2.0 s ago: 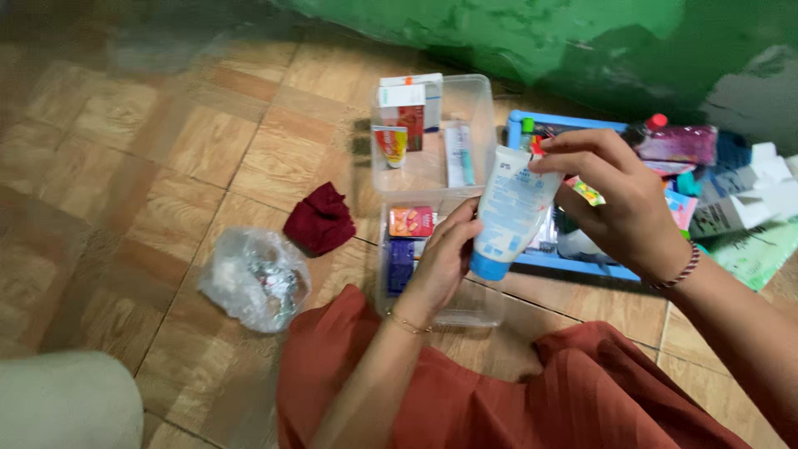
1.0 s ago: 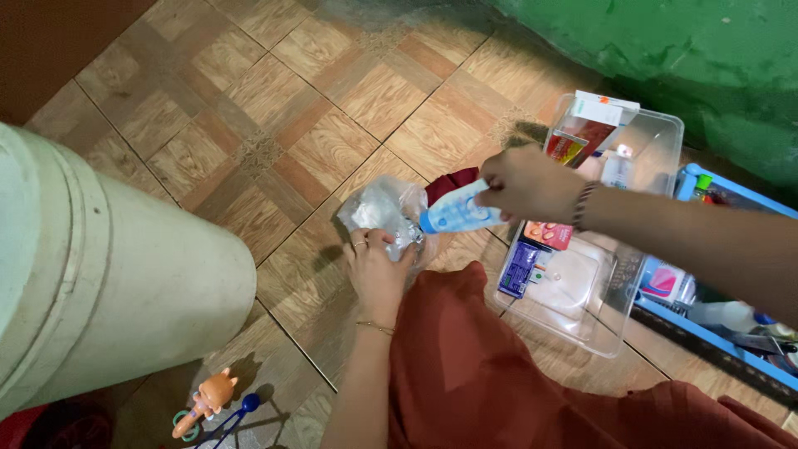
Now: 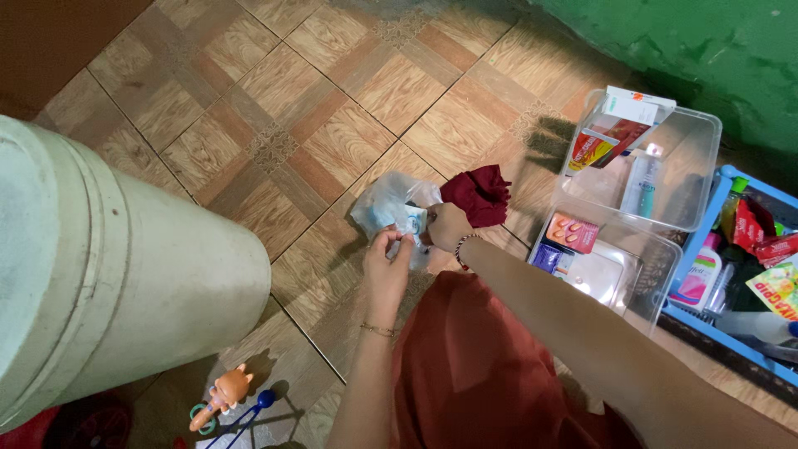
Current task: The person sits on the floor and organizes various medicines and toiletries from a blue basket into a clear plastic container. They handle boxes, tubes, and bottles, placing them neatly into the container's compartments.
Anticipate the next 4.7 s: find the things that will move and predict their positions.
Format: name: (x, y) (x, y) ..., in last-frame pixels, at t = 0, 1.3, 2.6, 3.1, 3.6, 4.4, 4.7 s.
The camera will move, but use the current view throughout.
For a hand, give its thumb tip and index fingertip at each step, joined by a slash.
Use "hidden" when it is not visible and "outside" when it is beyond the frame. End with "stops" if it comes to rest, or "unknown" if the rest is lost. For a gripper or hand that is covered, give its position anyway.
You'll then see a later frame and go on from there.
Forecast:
white alcohol bottle with blue cap: (756, 326) (756, 326) outside (776, 312) (773, 309) (784, 279) (786, 282)
left hand: (410, 237)/(405, 239) (687, 245)/(689, 237) (724, 298)/(731, 279) (742, 303)/(775, 316) (733, 295)/(777, 319) (745, 301)/(748, 272) (780, 329)/(756, 269)
right hand: (427, 231)/(431, 225) outside outside outside outside outside outside

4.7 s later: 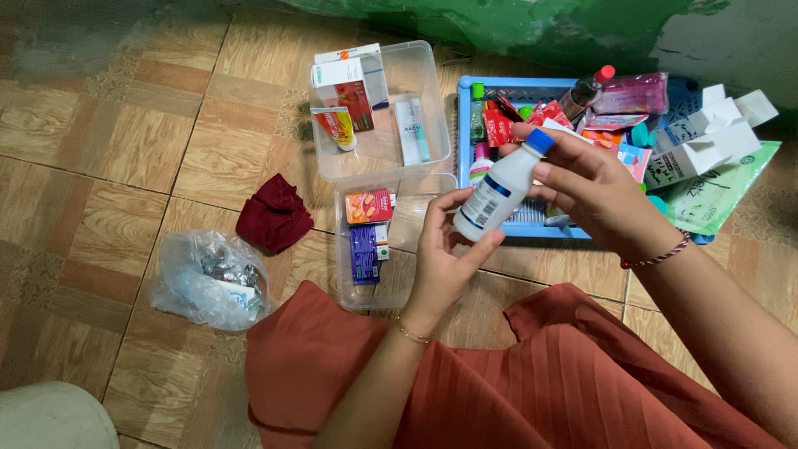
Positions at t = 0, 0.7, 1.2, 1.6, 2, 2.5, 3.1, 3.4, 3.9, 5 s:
white alcohol bottle with blue cap: (500, 188) (486, 189) (466, 184) (438, 159) (387, 111) (370, 124) stops
left hand: (499, 237)/(470, 191) (494, 237)/(455, 193) (473, 231)/(431, 191) (447, 206)/(402, 167) (337, 165)/(303, 135) (338, 171)/(315, 146) (339, 170)/(318, 146) (334, 168)/(313, 142) (429, 196)/(425, 176) (489, 220)/(488, 197)
right hand: (540, 170)/(519, 128) (521, 159)/(497, 132) (493, 150)/(475, 125) (452, 127)/(437, 113) (387, 104)/(390, 80) (366, 118)/(367, 101) (367, 124)/(365, 103) (372, 105)/(368, 85) (500, 176)/(500, 167) (491, 204)/(505, 183)

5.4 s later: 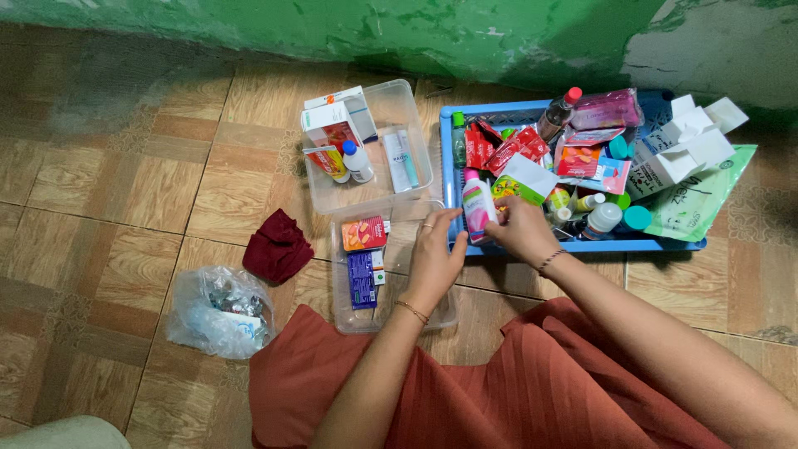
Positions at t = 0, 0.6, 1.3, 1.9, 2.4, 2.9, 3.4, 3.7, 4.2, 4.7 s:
white Soffell bottle with pink cap: (479, 208) (476, 217) (474, 204) (470, 203) (471, 203) (473, 215) (471, 218) (468, 220) (450, 216) (427, 212)
left hand: (463, 234)/(457, 211) (470, 231)/(476, 224) (467, 238)/(450, 193) (462, 237)/(455, 196) (461, 234)/(455, 199) (458, 232)/(458, 201) (455, 233)/(458, 209) (466, 241)/(464, 215) (435, 224)/(453, 215) (411, 219)/(435, 213)
right hand: (486, 225)/(499, 207) (503, 251)/(491, 222) (500, 237)/(496, 187) (504, 225)/(483, 183) (506, 224)/(482, 189) (510, 215)/(489, 195) (509, 212)/(489, 209) (468, 262)/(467, 217) (475, 244)/(469, 209) (467, 229)/(456, 211)

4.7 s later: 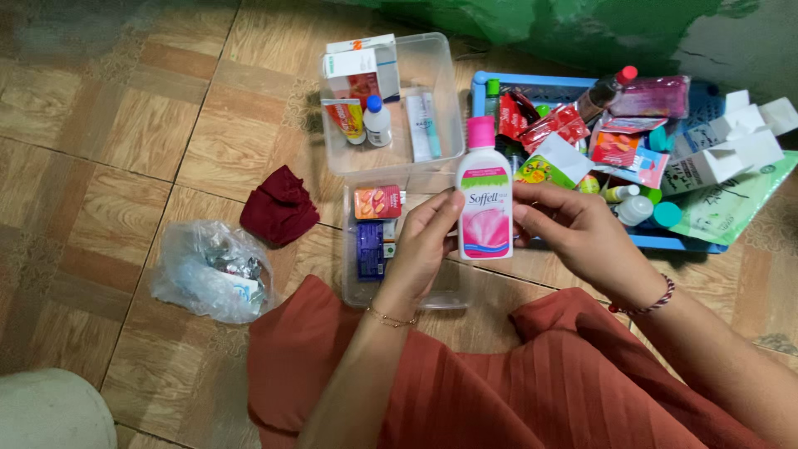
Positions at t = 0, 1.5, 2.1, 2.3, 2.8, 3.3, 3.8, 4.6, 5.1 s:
white Soffell bottle with pink cap: (484, 192) (360, 136) (360, 147) (357, 151) (354, 149) (361, 140) (360, 138) (364, 128) (364, 128)
left hand: (453, 197)/(476, 193) (358, 190)/(349, 168) (359, 193)/(352, 173) (359, 193)/(353, 175) (362, 192)/(353, 176) (362, 190)/(355, 171) (362, 190)/(353, 169) (439, 187)/(440, 172) (544, 204)/(522, 147)
right hand: (518, 216)/(503, 193) (359, 136)/(356, 113) (364, 123)/(353, 112) (357, 131)/(352, 118) (335, 146)/(342, 128) (362, 132)/(351, 120) (362, 130)/(343, 107) (605, 104)/(596, 86) (632, 149)/(620, 135)

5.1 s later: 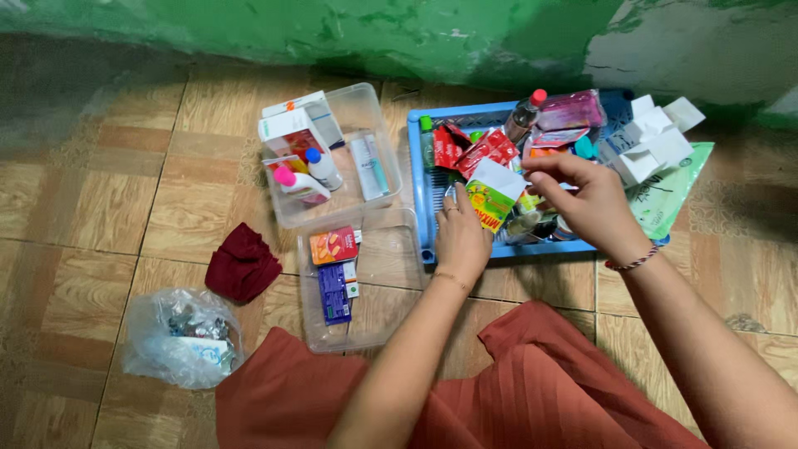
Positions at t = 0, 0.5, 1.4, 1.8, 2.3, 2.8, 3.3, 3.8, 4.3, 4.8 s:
clear bottle with green cap: (451, 195) (451, 190) (483, 209) (487, 242) (484, 242) (482, 241) (476, 242) (469, 242) (441, 224) (329, 177)
left hand: (485, 231)/(453, 183) (470, 233)/(439, 189) (442, 223)/(464, 229) (440, 260)/(479, 252) (443, 268)/(475, 243) (484, 293)/(450, 232) (486, 297)/(449, 232) (481, 298)/(444, 233) (451, 276)/(409, 217) (299, 233)/(284, 212)
right hand: (536, 180)/(525, 167) (548, 179)/(534, 170) (525, 198)/(514, 174) (487, 257)/(499, 176) (509, 221)/(501, 170) (513, 223)/(499, 181) (513, 222)/(495, 177) (505, 228)/(486, 176) (464, 196)/(451, 175) (335, 175)/(321, 146)

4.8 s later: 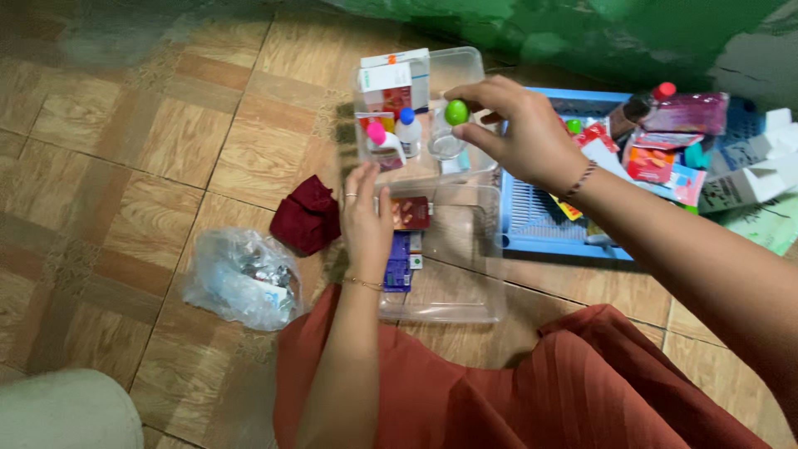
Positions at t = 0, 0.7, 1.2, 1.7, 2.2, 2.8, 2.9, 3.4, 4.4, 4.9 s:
clear bottle with green cap: (450, 132) (385, 159) (383, 166) (388, 163) stops
brown glass bottle with red cap: (637, 111) (637, 111) (637, 111) (637, 111) (637, 111) (637, 111) (637, 111) (637, 111) (699, 79) (615, 176)
left hand: (386, 190)/(375, 165) (381, 185)/(367, 164) (381, 183)/(367, 164) (382, 182)/(364, 160) (381, 182)/(365, 160) (490, 197)/(491, 179) (523, 194)/(526, 175) (636, 118)/(637, 90) (651, 98)/(649, 77) (591, 162)/(635, 187)
right hand: (458, 131)/(450, 97) (393, 157)/(385, 131) (389, 165)/(383, 139) (391, 167)/(386, 136) (409, 167)/(407, 145) (538, 175)/(537, 157) (579, 159)/(580, 143) (690, 86)/(719, 58) (737, 62)/(763, 38) (692, 118)/(658, 129)

